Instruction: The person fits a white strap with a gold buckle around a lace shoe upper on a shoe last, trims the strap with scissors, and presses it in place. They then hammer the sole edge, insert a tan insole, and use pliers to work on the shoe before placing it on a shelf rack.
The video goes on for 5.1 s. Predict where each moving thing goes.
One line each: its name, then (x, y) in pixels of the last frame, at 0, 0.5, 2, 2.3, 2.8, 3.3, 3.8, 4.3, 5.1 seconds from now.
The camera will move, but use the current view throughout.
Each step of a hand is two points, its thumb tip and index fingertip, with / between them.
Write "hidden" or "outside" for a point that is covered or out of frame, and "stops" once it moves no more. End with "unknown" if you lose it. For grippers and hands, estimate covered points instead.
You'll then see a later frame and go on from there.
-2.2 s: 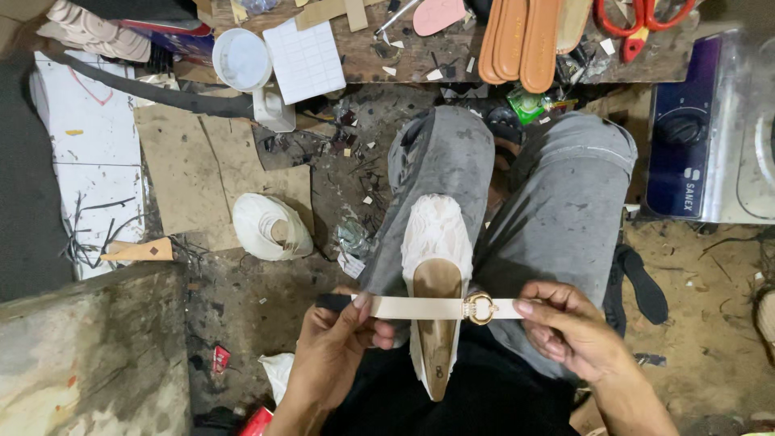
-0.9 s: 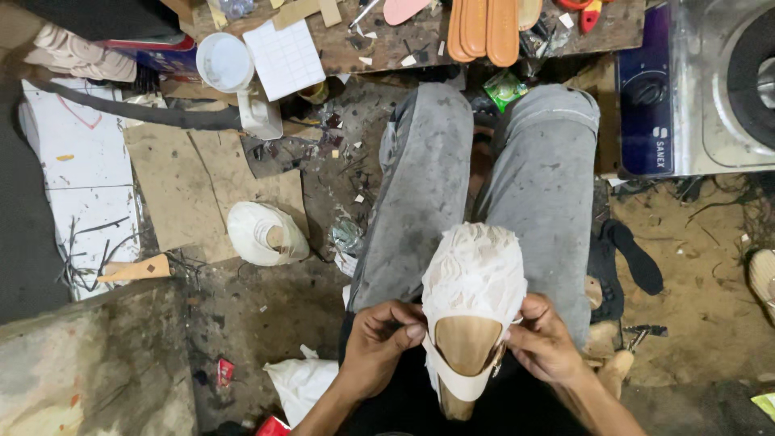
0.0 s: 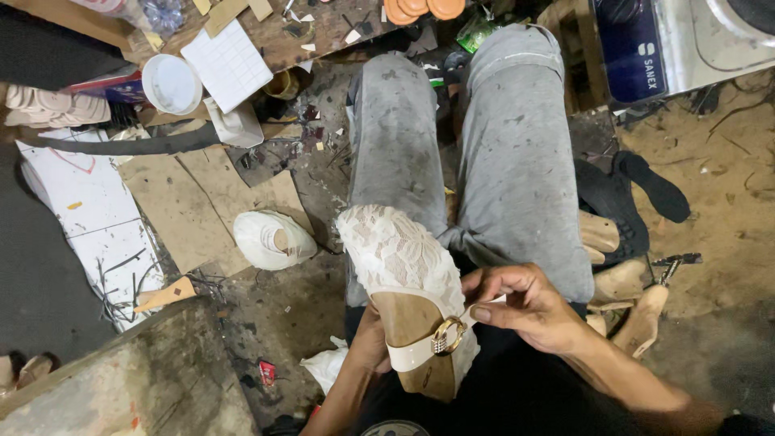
white lace shoe on wooden last: (409, 300) (409, 301) (502, 89) (467, 108) (439, 119) (440, 120) (437, 126) (435, 142) (435, 136)
white strap with gold buckle: (421, 350) (416, 351) (482, 125) (453, 113) (437, 132) (431, 123) (430, 125) (429, 142) (431, 137)
left hand: (407, 307)/(412, 287) (401, 298)/(414, 283) (456, 117)/(441, 106) (443, 139)/(440, 97) (434, 160)/(414, 103) (439, 155)/(416, 106) (439, 158)/(416, 107) (437, 168)/(409, 130) (435, 166)/(426, 143)
right hand: (478, 313)/(483, 312) (479, 314)/(488, 311) (510, 151)/(521, 117) (454, 135)/(469, 94) (448, 142)/(446, 128) (448, 144)/(446, 128) (438, 146)/(456, 100) (442, 148)/(431, 123) (448, 145)/(437, 115)

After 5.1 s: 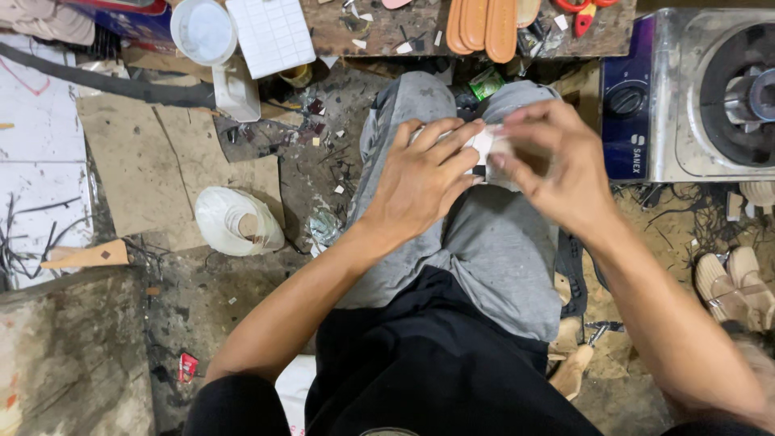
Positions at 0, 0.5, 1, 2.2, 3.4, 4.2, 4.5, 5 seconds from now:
white lace shoe on wooden last: (490, 155) (499, 146) (493, 144) (479, 135) (488, 127) stops
white strap with gold buckle: (481, 155) (481, 144) (472, 142) (463, 123) (467, 120) (464, 137) stops
black-handled cobbler's hammer: hidden hidden hidden outside outside (541, 182) (549, 200) (564, 219)
left hand: (474, 183)/(475, 159) (474, 177)/(466, 162) (466, 177)/(465, 158) (426, 89)/(419, 85) (425, 89)/(422, 85) (427, 101)/(423, 97) stops
right hand: (494, 167)/(495, 137) (495, 147)/(495, 122) (481, 151)/(483, 125) (477, 8)/outside (708, 274)/(675, 209) (526, 191)/(533, 189) (519, 206)/(523, 197) (506, 219)/(519, 203)

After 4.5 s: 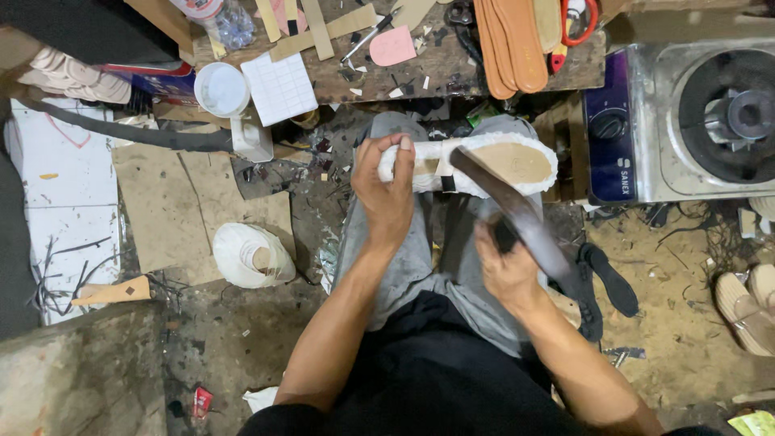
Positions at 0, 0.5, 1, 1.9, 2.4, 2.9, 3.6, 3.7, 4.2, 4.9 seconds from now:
white lace shoe on wooden last: (470, 166) (470, 164) (467, 168) (428, 184) (425, 225) (408, 245) (440, 192) (497, 164) (482, 184) (482, 184)
white strap with gold buckle: (446, 170) (446, 166) (444, 188) (440, 227) (434, 256) (414, 274) (441, 250) (446, 235) (473, 169) (473, 169)
black-handled cobbler's hammer: (509, 224) (524, 240) (535, 311) (545, 335) stops
tan cardboard shank strip: (296, 5) (296, 5) (296, 5) (296, 5) (296, 5) (296, 5) (296, 5) (296, 5) (296, 5) outside
left hand: (406, 142)/(403, 139) (406, 141)/(403, 138) (464, 188)/(459, 125) (387, 229)/(470, 209) (355, 178)/(394, 146) (347, 177)/(384, 161) (425, 181)/(419, 147) (484, 199)/(472, 144) (354, 9)/(346, 8) outside
right hand: (491, 230)/(496, 222) (482, 243)/(494, 228) (536, 312)/(537, 296) (459, 326)/(455, 253) (448, 346)/(444, 285) (428, 357)/(429, 293) (483, 273)/(446, 277) (511, 263)/(484, 260) (543, 240)/(526, 237) (540, 232)/(523, 230)

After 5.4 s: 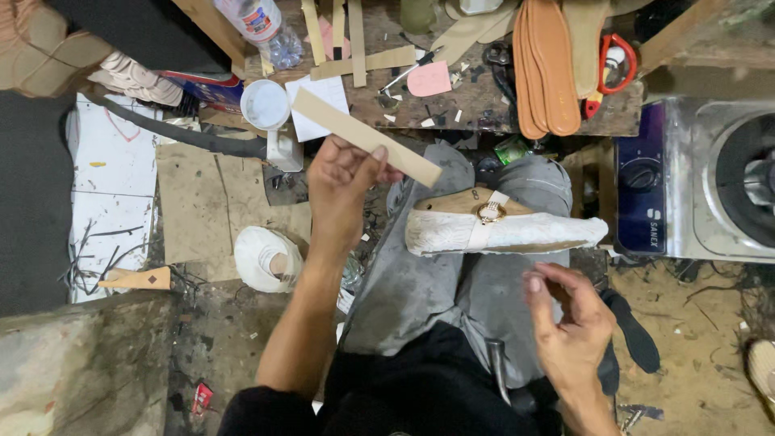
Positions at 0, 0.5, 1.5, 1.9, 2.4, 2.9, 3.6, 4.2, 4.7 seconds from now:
white lace shoe on wooden last: (499, 226) (470, 231) (483, 200) (481, 200) (494, 198) (481, 200) (489, 200) stops
white strap with gold buckle: (490, 212) (465, 216) (459, 196) (457, 195) (471, 190) (467, 212) stops
black-handled cobbler's hammer: (528, 395) (528, 395) (528, 395) (528, 395) (528, 395) (528, 395) (527, 402) (542, 269) (649, 340)
tan cardboard shank strip: (367, 137) (544, 198) outside outside (686, 176) (520, 207) (517, 203) (514, 215) (517, 216)
left hand: (378, 157)/(372, 143) (439, 260)/(423, 220) (433, 184)/(431, 161) (430, 187)/(428, 163) (439, 180)/(444, 164) (419, 179)/(440, 170) (437, 183)/(435, 162) (436, 187)/(432, 169) (436, 190)/(434, 171)
right hand: (533, 280)/(539, 266) (589, 264)/(598, 253) outside outside (710, 244)/outside (571, 226)/(600, 205) (557, 410)/(538, 356) (518, 292)/(527, 280) (603, 317)/(594, 305)

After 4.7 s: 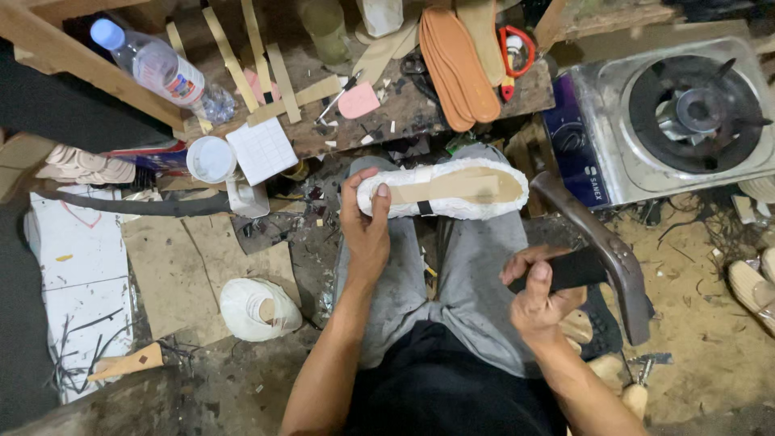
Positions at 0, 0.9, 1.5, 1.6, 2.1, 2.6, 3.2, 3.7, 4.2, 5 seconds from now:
white lace shoe on wooden last: (443, 190) (441, 191) (443, 191) (442, 193) (441, 190) (439, 192) (443, 209) (450, 240) (440, 214) outside
white strap with gold buckle: (425, 207) (422, 209) (426, 208) (425, 208) (424, 208) (423, 208) (428, 196) (467, 234) (425, 205) hidden
black-handled cobbler's hammer: (584, 266) (455, 230) (526, 296) (465, 269) (475, 241) (553, 252) (551, 300) (540, 276) stops
tan cardboard shank strip: (444, 189) (441, 188) (437, 192) (437, 191) (438, 188) (437, 191) (435, 226) hidden hidden hidden
left hand: (382, 189)/(376, 174) (373, 186)/(373, 172) (348, 185)/(375, 171) (346, 182)/(375, 169) (372, 179)/(375, 171) (370, 182)/(372, 173) (351, 192)/(365, 187) (363, 214)/(383, 205) (386, 256)/(396, 236) outside
right hand: (548, 261)/(540, 253) (445, 252)/(451, 237) (466, 284)/(470, 268) (424, 263)/(435, 246) (462, 264)/(466, 257) (513, 251)/(518, 245) (555, 302)/(538, 303) (521, 280)/(537, 240) (540, 234)/(560, 205) (470, 220)/(469, 209)

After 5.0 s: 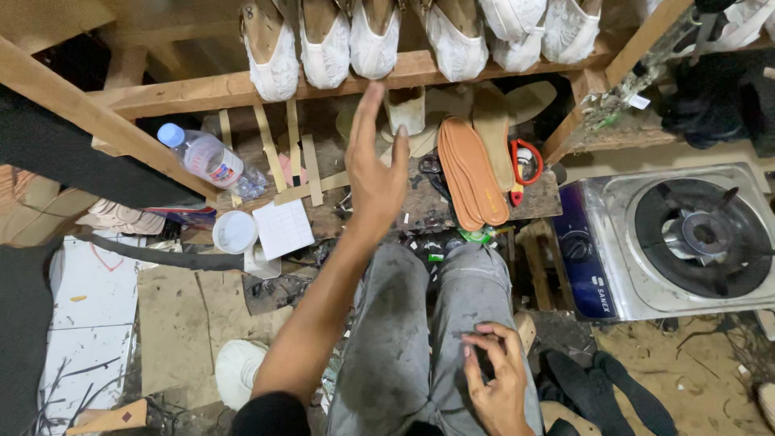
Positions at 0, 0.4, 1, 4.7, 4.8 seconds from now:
left hand: (396, 139)/(375, 99) (382, 345)/(367, 301) (371, 360)/(356, 317) (338, 369)/(319, 334) (344, 374)/(325, 339)
right hand: (467, 350)/(467, 339) (534, 331)/(530, 325) (493, 374)/(500, 369) outside outside

